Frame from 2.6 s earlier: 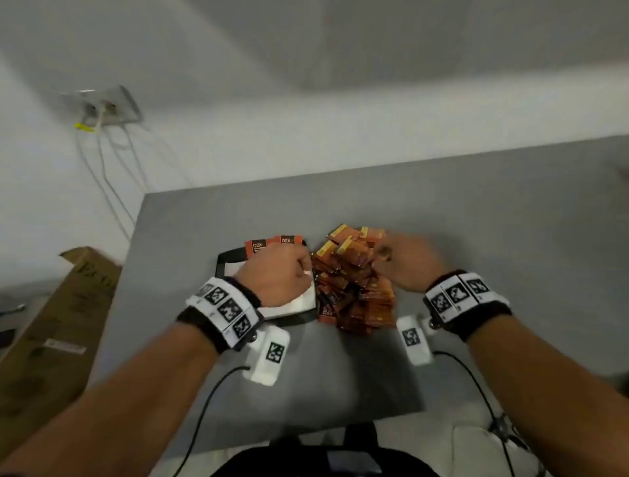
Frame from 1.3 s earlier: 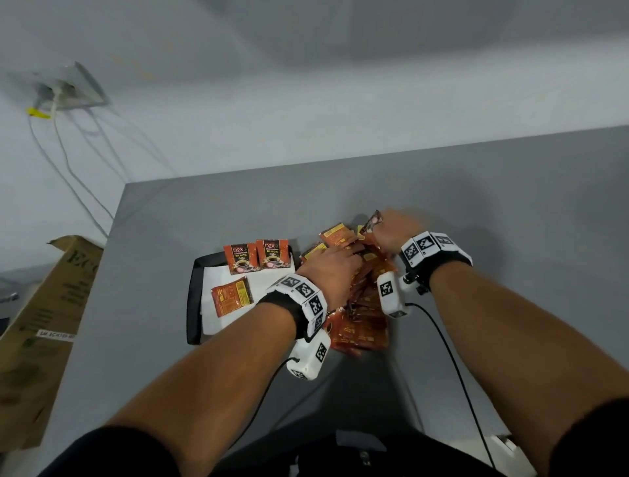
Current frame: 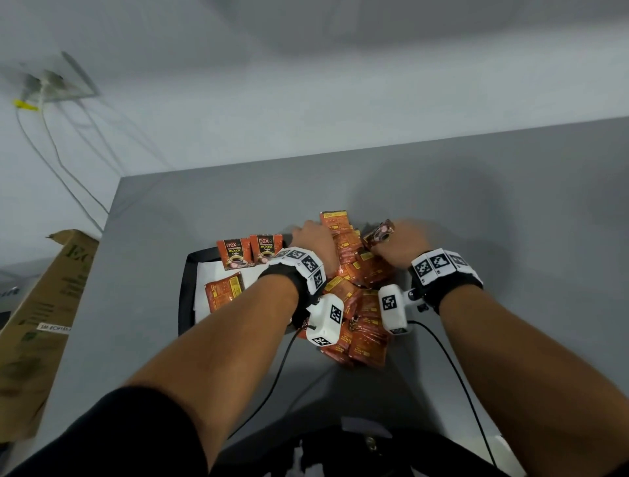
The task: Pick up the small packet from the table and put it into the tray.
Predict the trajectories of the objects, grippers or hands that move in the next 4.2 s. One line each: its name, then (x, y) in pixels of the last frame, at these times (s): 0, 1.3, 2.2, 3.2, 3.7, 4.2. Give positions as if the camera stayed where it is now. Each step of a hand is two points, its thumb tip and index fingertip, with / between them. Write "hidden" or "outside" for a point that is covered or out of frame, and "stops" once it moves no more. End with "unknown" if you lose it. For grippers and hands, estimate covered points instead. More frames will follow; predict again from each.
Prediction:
bunch of orange packets: (378, 234) (376, 252) (382, 260) (396, 247) (370, 270) (370, 246)
left hand: (329, 255)/(322, 233) (370, 227)/(354, 224) (353, 244)/(337, 249) (315, 259)/(315, 254) (333, 250)/(324, 240) (300, 231)/(290, 227)
right hand: (374, 245)/(380, 248) (371, 272)/(382, 260) (371, 276)/(373, 275) (379, 265)/(384, 261) (364, 290)/(366, 281) (369, 251)/(366, 252)

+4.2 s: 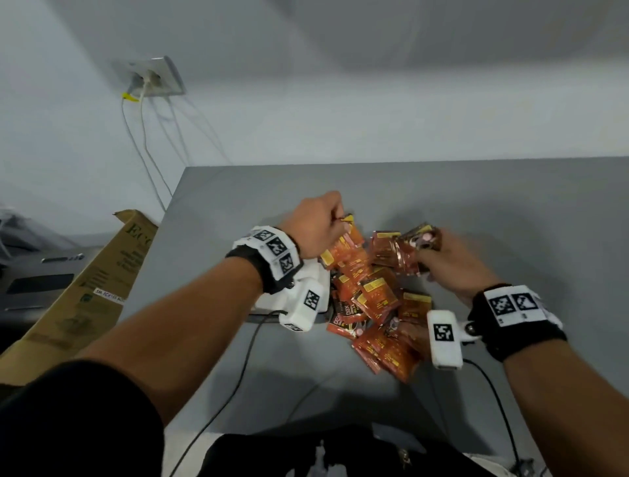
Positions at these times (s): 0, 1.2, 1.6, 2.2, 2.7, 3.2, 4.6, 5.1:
bunch of orange packets: (411, 248) (294, 303) (283, 294) stops
bunch of orange packets: (342, 246) (273, 304) (263, 296) (238, 299) stops
bunch of orange packets: hidden hidden hidden (368, 277) (408, 272) (391, 239) (413, 243) (394, 267)
bunch of orange packets: hidden hidden hidden hidden hidden hidden (375, 298) (384, 308)
left hand: (346, 226)/(337, 221) (270, 323)/(276, 295) (263, 314)/(265, 288) (328, 285)/(333, 276) (359, 269)/(363, 253) (360, 240)/(363, 238) (388, 281)/(375, 283) (381, 311)/(386, 292)
right hand: (409, 253)/(407, 252) (285, 318)/(288, 291) (282, 308)/(280, 284) (366, 287)/(376, 288) (410, 293)/(408, 289) (397, 241)/(402, 249) (398, 261)/(415, 268) (393, 287)/(395, 277)

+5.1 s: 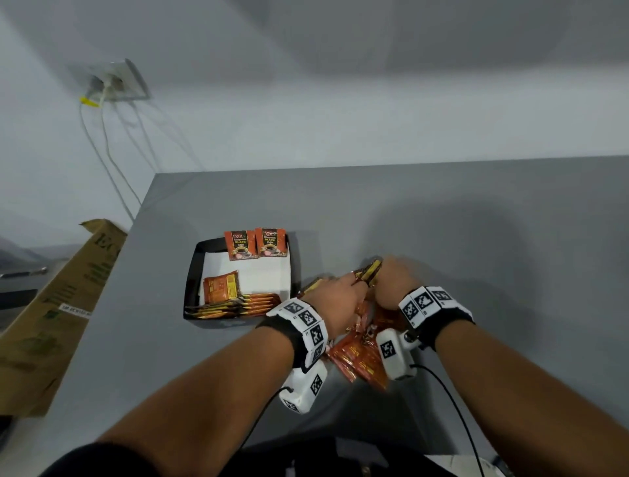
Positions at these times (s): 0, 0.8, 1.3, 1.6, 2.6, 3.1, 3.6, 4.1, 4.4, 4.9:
orange packet with yellow stripe: (221, 288) (221, 288) (221, 288) (221, 288) hidden hidden (232, 276) hidden hidden hidden
bunch of orange packets: (370, 270) (418, 295) (398, 292) (397, 290) (254, 257) (238, 293) (236, 300) (242, 300) (246, 298) (258, 287)
bunch of orange packets: (360, 313) (384, 340) (364, 327) (356, 305) (224, 283) (220, 296) (208, 299) (224, 300) (230, 299) (230, 289)
left hand: (357, 315)/(361, 296) (393, 321)/(379, 328) (377, 311)/(365, 304) (359, 287)/(347, 290) (221, 272)/(224, 262) (214, 297)/(231, 284) (227, 279)/(230, 264) (222, 331)/(230, 288) (234, 325)/(235, 285) (242, 317)/(238, 271)
right hand: (369, 290)/(371, 280) (396, 313)/(396, 305) (385, 314)/(395, 310) (389, 316)/(393, 302) (263, 261)/(253, 246) (222, 309)/(234, 285) (215, 322)/(235, 281) (235, 323)/(239, 277) (245, 319)/(243, 279) (272, 277)/(273, 238)

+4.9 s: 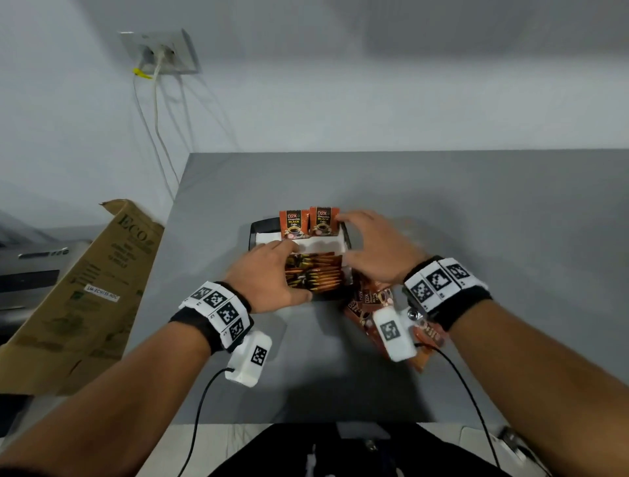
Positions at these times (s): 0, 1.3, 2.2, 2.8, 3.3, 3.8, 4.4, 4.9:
bunch of orange packets: hidden hidden hidden hidden (377, 264) (443, 269) (427, 313) (432, 303)
left hand: (314, 294)/(300, 250) (307, 299)/(290, 257) (310, 306)/(291, 261) (311, 295)/(296, 252) (359, 280)/(358, 276) (400, 285)/(391, 261) (392, 291)/(386, 292) (384, 291)/(398, 266)
right hand: (343, 256)/(338, 218) (291, 259)/(301, 246) (298, 300)/(298, 250) (308, 287)/(308, 233) (372, 275)/(383, 269) (447, 277)/(448, 271) (420, 339)/(423, 303) (423, 322)/(432, 295)

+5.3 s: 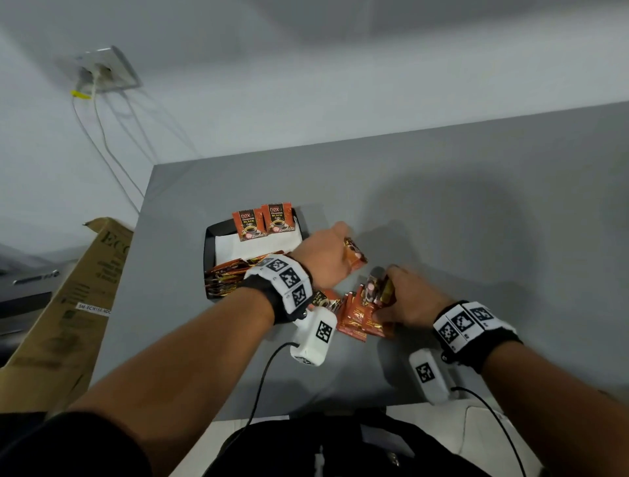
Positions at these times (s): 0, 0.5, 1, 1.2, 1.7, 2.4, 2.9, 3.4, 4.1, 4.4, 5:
bunch of orange packets: (379, 291) (403, 277) (389, 292) (396, 287) (369, 272) (418, 271) (396, 255) (371, 238) (262, 253) (264, 258) (267, 251)
bunch of orange packets: (354, 254) (368, 296) (373, 295) (373, 286) (344, 288) (349, 291) (385, 283) (329, 244) (241, 257) (245, 261) (233, 260)
left hand: (348, 261)/(349, 238) (364, 308)/(366, 280) (364, 300)/(380, 276) (365, 293)/(381, 261) (344, 297)/(345, 284) (353, 304)/(350, 278) (393, 290)/(378, 265) (335, 230)/(330, 231) (244, 280)/(241, 248) (249, 297)/(246, 247) (229, 221)/(242, 217)
right hand: (372, 318)/(381, 282) (385, 302)/(397, 277) (378, 317)/(389, 286) (385, 308)/(394, 283) (353, 298)/(365, 278) (391, 269)/(409, 274) (412, 279)/(422, 271) (366, 237)/(364, 220) (241, 271)/(248, 257) (239, 287)/(246, 250) (283, 211)/(281, 212)

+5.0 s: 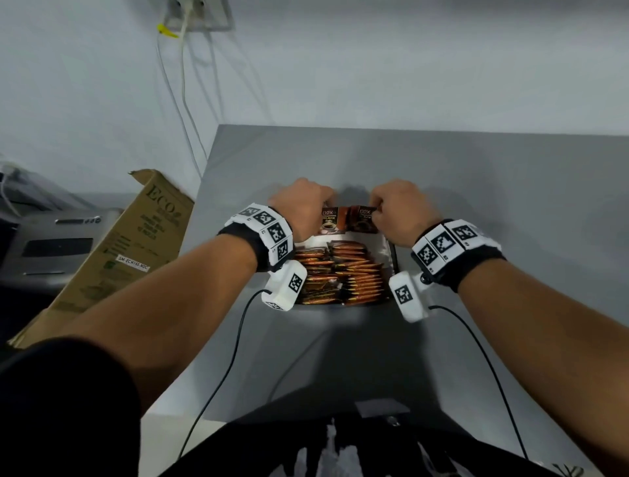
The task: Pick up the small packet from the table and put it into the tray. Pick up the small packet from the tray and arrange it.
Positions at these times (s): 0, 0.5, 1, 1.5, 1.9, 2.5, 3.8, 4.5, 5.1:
stack of orange and yellow packets: hidden hidden hidden hidden (349, 268) (353, 257) (379, 233) (351, 245) (339, 259)
left hand: (316, 212)/(329, 209) (299, 258)/(314, 258) (331, 321)/(323, 258) (335, 317)/(328, 265) (341, 323)/(328, 261) (347, 315)/(330, 259) (355, 294)/(328, 246) (354, 231)/(360, 197) (341, 257)/(350, 222)
right hand: (378, 211)/(374, 210) (343, 255)/(340, 246) (351, 317)/(340, 259) (341, 316)/(344, 269) (336, 327)/(342, 262) (356, 262)/(353, 250) (383, 240)/(382, 224) (366, 240)/(365, 210) (406, 221)/(409, 211)

